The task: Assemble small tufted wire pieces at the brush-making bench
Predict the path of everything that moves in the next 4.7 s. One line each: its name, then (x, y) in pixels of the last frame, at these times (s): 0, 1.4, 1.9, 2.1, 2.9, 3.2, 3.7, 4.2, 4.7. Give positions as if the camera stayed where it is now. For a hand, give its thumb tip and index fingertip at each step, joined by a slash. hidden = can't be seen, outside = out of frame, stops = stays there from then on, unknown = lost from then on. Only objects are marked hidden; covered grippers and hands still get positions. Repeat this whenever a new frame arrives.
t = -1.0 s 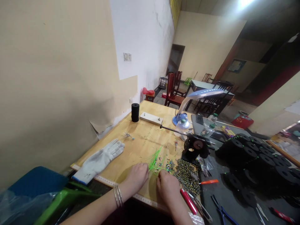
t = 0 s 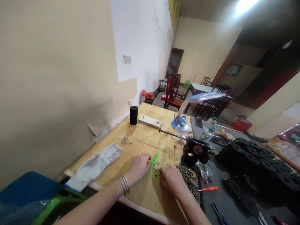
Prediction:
bundle of thin green strands: (154, 160) (156, 158) (159, 154) (159, 154) (151, 153) (152, 154) (153, 158) (156, 159) (153, 159)
left hand: (150, 162)/(150, 162) (152, 156)/(151, 157) (159, 158)/(156, 156) (158, 157)/(155, 158) (148, 153)/(148, 155) (149, 155)/(149, 155) (152, 162)/(148, 157) (154, 163)/(152, 160) (146, 161)/(147, 162)
right hand: (164, 175)/(163, 174) (165, 162)/(163, 164) (168, 160)/(166, 160) (172, 162)/(171, 163) (154, 166)/(154, 164) (158, 156)/(158, 156) (164, 159)/(163, 160) (174, 167)/(173, 170) (178, 164)/(175, 164)

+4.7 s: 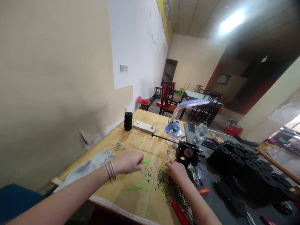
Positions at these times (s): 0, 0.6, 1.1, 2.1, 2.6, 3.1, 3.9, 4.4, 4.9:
bundle of thin green strands: (145, 162) (141, 186) (135, 187) (135, 187) (135, 187) (135, 187) (142, 185) (139, 186) (134, 186)
left hand: (139, 165)/(140, 166) (141, 177)/(140, 179) (140, 172)/(140, 171) (141, 167)/(142, 168) (143, 166)/(143, 166) (143, 163)/(143, 165) (135, 183)/(138, 185) (134, 191)/(135, 188) (129, 173)/(130, 173)
right hand: (170, 168)/(168, 168) (166, 167)/(166, 168) (175, 161)/(172, 161) (154, 186)/(154, 188) (165, 193)/(164, 199) (170, 194)/(169, 199) (167, 183)/(165, 186) (170, 182)/(169, 185) (156, 183)/(156, 186)

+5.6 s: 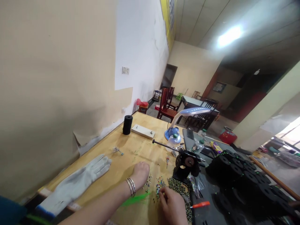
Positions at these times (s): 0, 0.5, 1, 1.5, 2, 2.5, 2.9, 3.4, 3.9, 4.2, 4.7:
bundle of thin green strands: (135, 199) (135, 199) (133, 198) (141, 201) (139, 187) (145, 183) (144, 194) (146, 185) (140, 187) (139, 185) (149, 180)
left hand: (144, 172)/(147, 172) (140, 175)/(141, 178) (125, 201)/(128, 198) (129, 203)/(133, 200) (132, 190)/(131, 193) (135, 187)/(137, 190) (134, 182)/(134, 185) (135, 186)/(137, 183) (135, 188)/(140, 185) (133, 180)/(137, 180) (139, 185)/(143, 181)
right hand: (162, 191)/(160, 195) (165, 175)/(164, 173) (159, 204)/(157, 203) outside/(155, 224) (153, 219)/(148, 218) (141, 181)/(135, 184) (148, 180)/(142, 185) (143, 185)/(137, 185) (137, 189)/(135, 187) (138, 187)/(134, 192) (147, 183)/(141, 186)

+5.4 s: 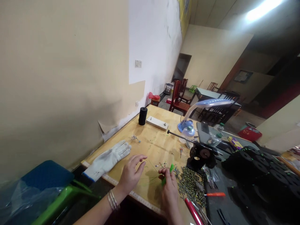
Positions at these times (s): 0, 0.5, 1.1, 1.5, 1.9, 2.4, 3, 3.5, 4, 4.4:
bundle of thin green strands: (169, 173) (168, 176) (177, 176) (186, 178) (185, 179) (181, 182) (171, 175) (167, 183) (168, 181) (173, 170)
left hand: (144, 163)/(147, 160) (152, 168)/(154, 168) (147, 171)/(150, 175) (148, 186)/(148, 186) (148, 190)/(150, 188) (146, 183)/(148, 186) (162, 178)/(162, 183) (158, 173)/(158, 177) (159, 173)/(160, 175) (156, 176)/(156, 176)
right hand: (168, 168)/(164, 171) (165, 177)/(161, 174) (180, 168)/(175, 170) (185, 172)/(181, 175) (185, 174)/(180, 177) (182, 176)/(176, 179) (170, 172)/(165, 174) (171, 172)/(166, 174) (169, 171)/(163, 172) (170, 169)/(164, 171)

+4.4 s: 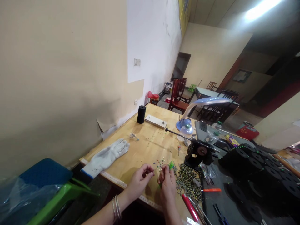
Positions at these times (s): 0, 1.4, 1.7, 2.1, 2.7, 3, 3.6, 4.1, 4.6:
bundle of thin green strands: (171, 167) (156, 175) (155, 175) (156, 172) (155, 179) (156, 181) (169, 175) (170, 180) (164, 183)
left hand: (154, 172)/(154, 172) (158, 180)/(161, 171) (158, 179)/(161, 171) (157, 178)/(158, 170) (159, 171)/(161, 175) (160, 172)/(157, 180) (164, 193)/(163, 182) (154, 171)/(150, 175) (160, 182)/(158, 187)

